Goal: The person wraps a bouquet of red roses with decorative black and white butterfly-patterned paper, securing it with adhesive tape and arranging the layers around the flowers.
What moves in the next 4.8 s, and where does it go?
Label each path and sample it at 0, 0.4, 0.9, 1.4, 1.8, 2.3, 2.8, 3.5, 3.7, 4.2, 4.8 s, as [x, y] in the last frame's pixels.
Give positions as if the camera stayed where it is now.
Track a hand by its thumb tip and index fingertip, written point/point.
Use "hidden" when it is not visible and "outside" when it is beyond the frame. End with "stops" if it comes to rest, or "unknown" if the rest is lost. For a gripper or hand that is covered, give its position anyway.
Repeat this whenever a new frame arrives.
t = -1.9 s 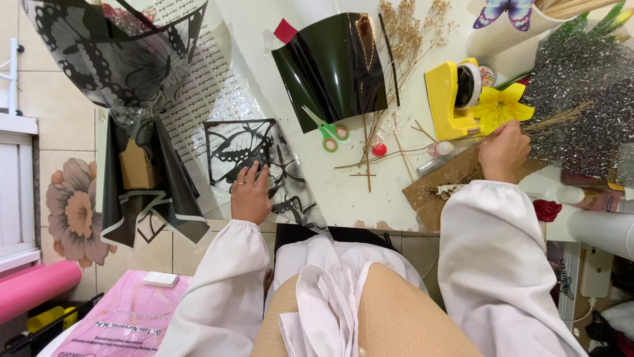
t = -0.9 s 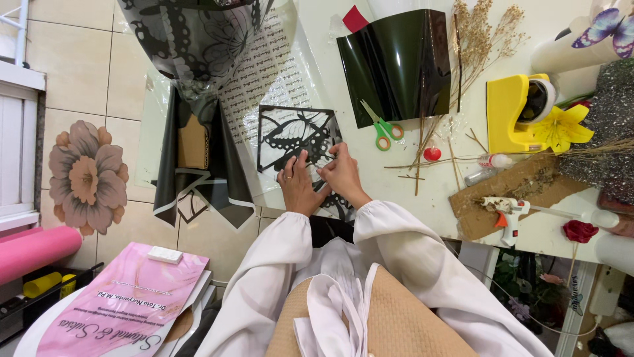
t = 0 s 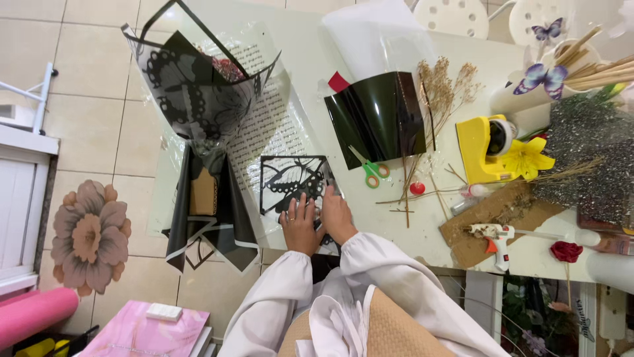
folded butterfly-patterned paper sheet: [299, 190] [307, 197] [300, 187] [300, 188] [300, 189] [298, 187] [295, 187] [295, 188] [294, 188] [316, 188] [379, 224]
left hand: [326, 223]/[312, 201] [333, 221]/[313, 201] [331, 206]/[306, 191] [332, 205]/[307, 191] [331, 205]/[306, 191] [333, 205]/[333, 202] [342, 211]/[332, 203] [342, 212]/[332, 203] [341, 211]/[332, 202] [331, 215]/[346, 201] [347, 184]/[343, 169]
right hand: [324, 209]/[329, 195] [353, 206]/[358, 207] [510, 181]/[518, 172] [510, 168]/[530, 161] [518, 189]/[530, 179] [357, 232]/[355, 213] [352, 220]/[356, 206] [361, 231]/[362, 211] [358, 223]/[367, 209] [377, 193]/[377, 177] [385, 192]/[381, 169]

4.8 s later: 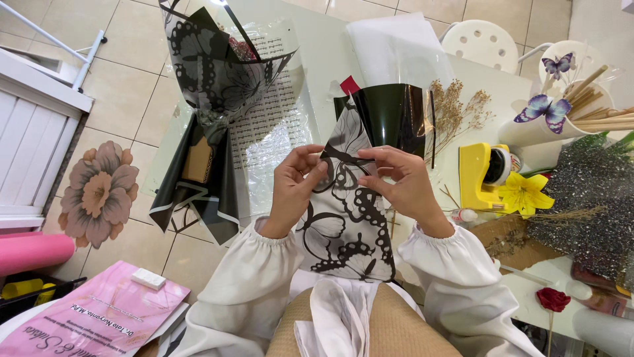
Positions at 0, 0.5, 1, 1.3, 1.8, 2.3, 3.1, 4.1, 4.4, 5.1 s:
folded butterfly-patterned paper sheet: [347, 208] [336, 216] [305, 214] [263, 188] [201, 186] [199, 192] [198, 176] [200, 173] [203, 177] [205, 179]
wrapped red rose bouquet: [215, 107] [215, 107] [215, 107] [215, 107] [215, 107] [215, 107] [215, 107] [192, 82] [192, 80] [197, 77]
left hand: [325, 165]/[323, 150] [329, 184]/[326, 169] [289, 149]/[289, 139] [248, 119]/[245, 109] [186, 109]/[182, 103] [193, 137]/[192, 127] [194, 118]/[196, 119] [185, 113]/[189, 113] [197, 118]/[190, 116] [218, 131]/[190, 121]
right hand: [358, 178]/[358, 155] [355, 187]/[355, 162] [315, 147]/[311, 131] [273, 112]/[274, 106] [221, 111]/[229, 107] [225, 134]/[233, 131] [227, 124]/[232, 120] [224, 128]/[228, 131] [221, 129]/[227, 130] [223, 144]/[231, 143]

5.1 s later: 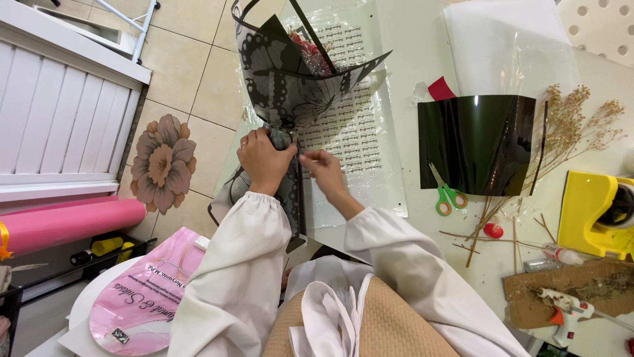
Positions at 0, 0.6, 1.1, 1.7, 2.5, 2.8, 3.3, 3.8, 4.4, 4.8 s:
folded butterfly-patterned paper sheet: [281, 196] [280, 183] [278, 172] [279, 170] [280, 192] [244, 186] [244, 187] [244, 187] [242, 185] [274, 184]
wrapped red rose bouquet: [284, 101] [295, 107] [297, 109] [299, 107] [285, 106] [281, 102] [281, 102] [282, 100] [285, 103] [289, 102]
right hand: [298, 158]/[305, 155] [417, 219]/[424, 211] [604, 235]/[609, 234] [607, 262]/[605, 264] [318, 155]/[316, 151] [295, 136]/[293, 136] [291, 134]/[296, 132] [293, 136]/[310, 128] [298, 138]/[303, 136] [290, 131]/[306, 144]

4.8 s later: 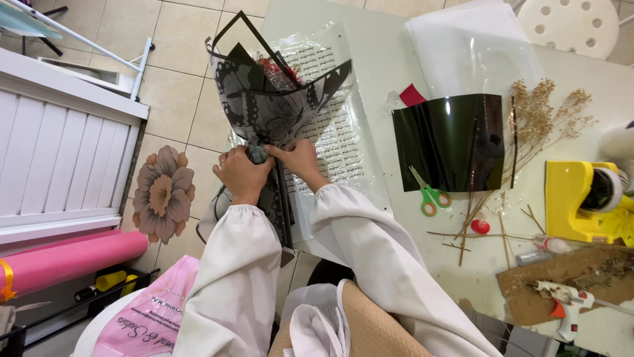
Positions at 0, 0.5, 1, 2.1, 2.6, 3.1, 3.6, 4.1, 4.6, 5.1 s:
folded butterfly-patterned paper sheet: [260, 198] [262, 188] [259, 187] [226, 209] [225, 206] [223, 208] [224, 206] [229, 206] stops
wrapped red rose bouquet: [266, 119] [265, 117] [261, 121] [253, 105] [252, 100] [250, 101] [250, 96] [253, 96] [255, 97] [254, 112]
right hand: [270, 146]/[288, 158] [611, 225]/[619, 225] [612, 244]/[628, 241] [255, 146]/[246, 138] [243, 138]/[236, 126] [246, 141]/[231, 125] [241, 138]/[227, 127] [234, 133]/[237, 130] [232, 129]/[236, 130] [247, 138]/[253, 142]

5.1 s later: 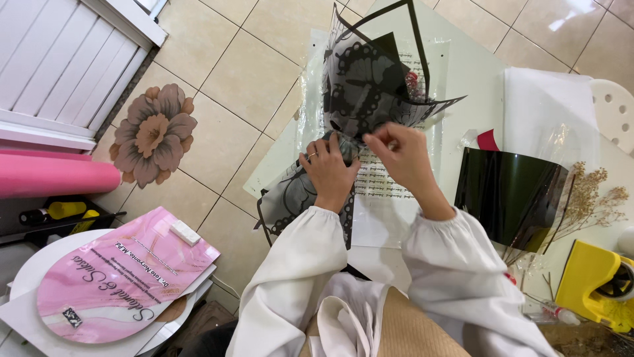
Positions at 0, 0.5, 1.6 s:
folded butterfly-patterned paper sheet: [295, 196] [327, 204] [361, 258]
wrapped red rose bouquet: [359, 107] [360, 120] [407, 184]
left hand: [352, 160]/[333, 137] [343, 135]/[321, 132] [397, 201]/[371, 187]
right hand: [365, 138]/[366, 144] [355, 143]/[362, 151] [396, 224]/[394, 212]

